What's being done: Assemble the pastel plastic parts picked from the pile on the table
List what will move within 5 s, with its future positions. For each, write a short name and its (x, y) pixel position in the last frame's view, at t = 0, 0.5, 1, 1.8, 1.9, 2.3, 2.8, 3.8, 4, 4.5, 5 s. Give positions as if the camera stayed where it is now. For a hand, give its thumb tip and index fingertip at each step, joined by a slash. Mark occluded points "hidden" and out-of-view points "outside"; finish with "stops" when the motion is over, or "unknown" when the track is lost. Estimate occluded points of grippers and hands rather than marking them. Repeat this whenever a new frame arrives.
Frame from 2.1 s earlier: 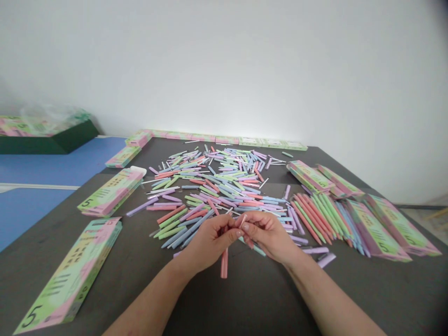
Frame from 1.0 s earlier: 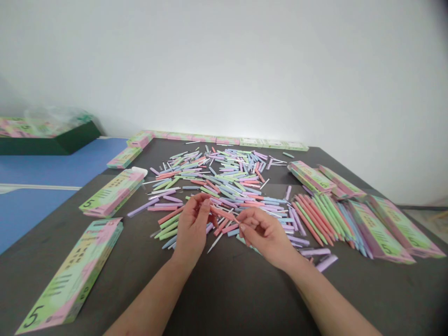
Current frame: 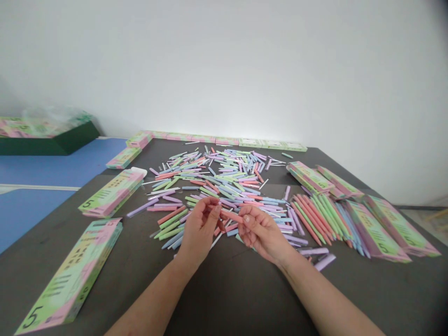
pink pen barrel: (232, 216) (236, 214) (223, 202) (222, 200) (222, 200) (224, 202) (230, 206) (231, 209) (231, 209) (228, 209) (231, 213)
white pen refill: (217, 239) (217, 239) (217, 239) (213, 245) (225, 230) (256, 211) (267, 198) (262, 203) (262, 202) (260, 202) (259, 204)
left hand: (223, 207)/(222, 204) (229, 211)/(226, 210) (217, 204)/(214, 202) (217, 203)/(213, 201) (217, 203)/(213, 201) (219, 204)/(215, 202) (223, 207)/(220, 204) (226, 210)/(223, 210) (226, 209)/(222, 208) (230, 214)/(226, 210) (232, 218)/(230, 215)
right hand: (245, 217)/(240, 216) (248, 212)/(245, 214) (226, 239)/(219, 236) (222, 245)/(219, 245) (230, 231)/(226, 233) (258, 204)/(258, 198) (277, 197)/(280, 194) (264, 203)/(263, 200) (264, 203)/(262, 200) (262, 203)/(263, 202) (264, 203)/(264, 204)

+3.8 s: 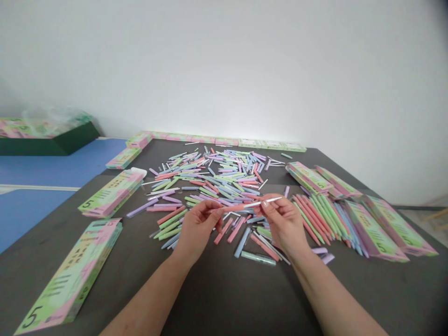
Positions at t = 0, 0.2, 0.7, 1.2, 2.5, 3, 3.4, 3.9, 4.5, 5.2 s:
pink pen barrel: (230, 209) (230, 209) (228, 208) (230, 213) (237, 214) (233, 224) hidden hidden hidden hidden
white pen refill: (261, 203) (261, 202) (259, 202) (258, 204) (259, 203) (249, 211) (231, 196) stops
left hand: (225, 210)/(222, 210) (225, 209)/(222, 208) (229, 214)/(225, 210) (231, 218)/(230, 214) (236, 222)/(238, 219) (238, 226)/(241, 233) (224, 209)/(223, 221) stops
right hand: (263, 203)/(262, 200) (263, 203)/(261, 200) (261, 203)/(262, 202) (263, 203)/(263, 204) (257, 204)/(254, 204) (240, 218)/(237, 219) (265, 194)/(258, 193) (254, 198)/(253, 199) (256, 195)/(254, 194) (253, 192)/(248, 193)

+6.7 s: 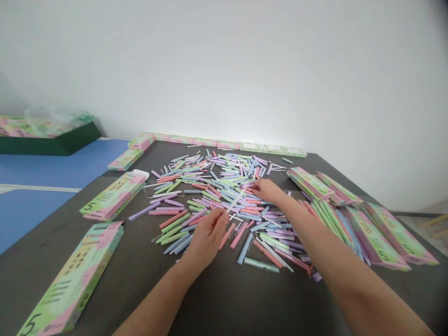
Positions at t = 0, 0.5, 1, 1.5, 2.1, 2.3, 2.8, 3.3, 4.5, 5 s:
white pen refill: (235, 201) (238, 200) (253, 214) (253, 220) (256, 217) (241, 208) (229, 202) (230, 199) (230, 200) (237, 203)
pink pen tube: hidden (258, 186) (284, 201) (275, 206) (283, 212) (287, 206) hidden hidden hidden hidden
left hand: (227, 214)/(226, 227) (228, 215)/(227, 229) (239, 227)/(236, 241) (241, 230)/(237, 245) (241, 229)/(237, 244) (232, 219)/(230, 233) (224, 213)/(224, 225) (223, 212)/(222, 228) (222, 213)/(221, 228) (227, 215)/(225, 231)
right hand: (253, 191)/(253, 193) (259, 187)/(254, 182) (286, 202)/(288, 191) (277, 209)/(280, 199) (284, 210)/(283, 199) (280, 207)/(280, 203) (271, 193)/(265, 191) (255, 188)/(250, 188) (252, 184)/(252, 187) (257, 179)/(254, 180)

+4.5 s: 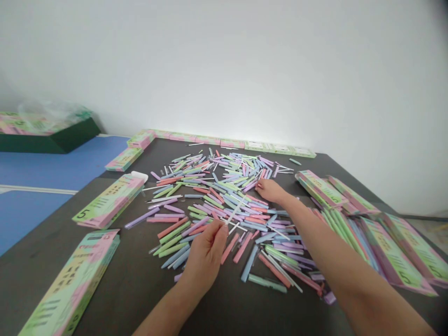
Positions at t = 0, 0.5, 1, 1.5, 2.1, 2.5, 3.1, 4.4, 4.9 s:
white pen refill: (235, 211) (242, 215) (263, 232) (264, 233) (261, 236) (263, 232) (267, 235) stops
pink pen tube: hidden hidden hidden hidden hidden hidden (308, 221) (294, 228) (296, 224)
left hand: (226, 227)/(225, 242) (231, 230)/(229, 247) (247, 248)/(241, 265) (248, 249)/(242, 268) (248, 249)/(244, 266) (247, 248)/(241, 265) (250, 251)/(243, 268) stops
right hand: (257, 188)/(258, 191) (266, 188)/(261, 188) (297, 217)/(291, 210) (296, 222)/(289, 216) (275, 230)/(269, 225) (307, 220)/(292, 213) (339, 206)/(319, 215) (315, 213)/(296, 221) (312, 208)/(298, 220)

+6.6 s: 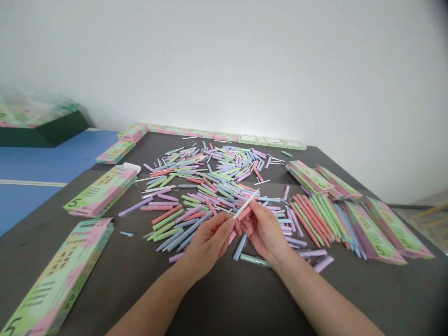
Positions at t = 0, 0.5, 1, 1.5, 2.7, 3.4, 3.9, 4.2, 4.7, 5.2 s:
white pen refill: (246, 203) (240, 199) (245, 205) (254, 215) (256, 214) (254, 220) (240, 226) (237, 229) (241, 224) (254, 215)
pink pen tube: (245, 212) hidden hidden hidden (293, 203) (283, 200) (250, 218) (248, 219) (251, 213) (279, 196)
left hand: (235, 221)/(237, 235) (229, 216)/(235, 231) (234, 220)/(238, 237) (241, 228)/(239, 246) (242, 227)/(238, 247) (244, 230)/(237, 249) (242, 230)/(239, 245) (243, 234)/(243, 242) (240, 230)/(240, 242) (242, 231)/(238, 244)
right hand: (251, 199)/(245, 212) (246, 208)/(240, 210) (269, 196)/(265, 196) (278, 201)/(272, 198) (306, 181)/(293, 194) (302, 186)/(287, 193) (261, 205)/(251, 212) (257, 206)/(248, 213) (262, 200)/(250, 205) (292, 182)/(281, 191)

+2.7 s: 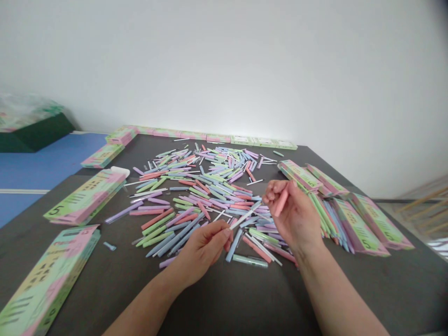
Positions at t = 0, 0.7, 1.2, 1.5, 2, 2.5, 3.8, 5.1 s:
pink pen barrel: hidden hidden hidden hidden hidden hidden (222, 236) (211, 232)
white pen refill: (246, 215) (244, 220) (231, 227) (228, 230) (231, 225) (244, 216) (241, 218) (219, 276)
pink pen tube: (281, 203) (271, 200) (240, 219) (238, 220) (242, 214) (269, 196) hidden (240, 238)
left hand: (232, 228)/(229, 249) (234, 231)/(228, 251) (232, 231)/(230, 247) (234, 235)/(235, 243) (231, 231)/(231, 243) (233, 232)/(230, 246) (226, 231)/(233, 229) (209, 214)/(209, 210)
right hand: (292, 180)/(281, 194) (289, 185)/(274, 193) (250, 205)/(241, 213) (247, 207)/(238, 214) (251, 200)/(240, 206) (280, 181)/(270, 191) (253, 197)/(255, 207) (230, 238)/(226, 233)

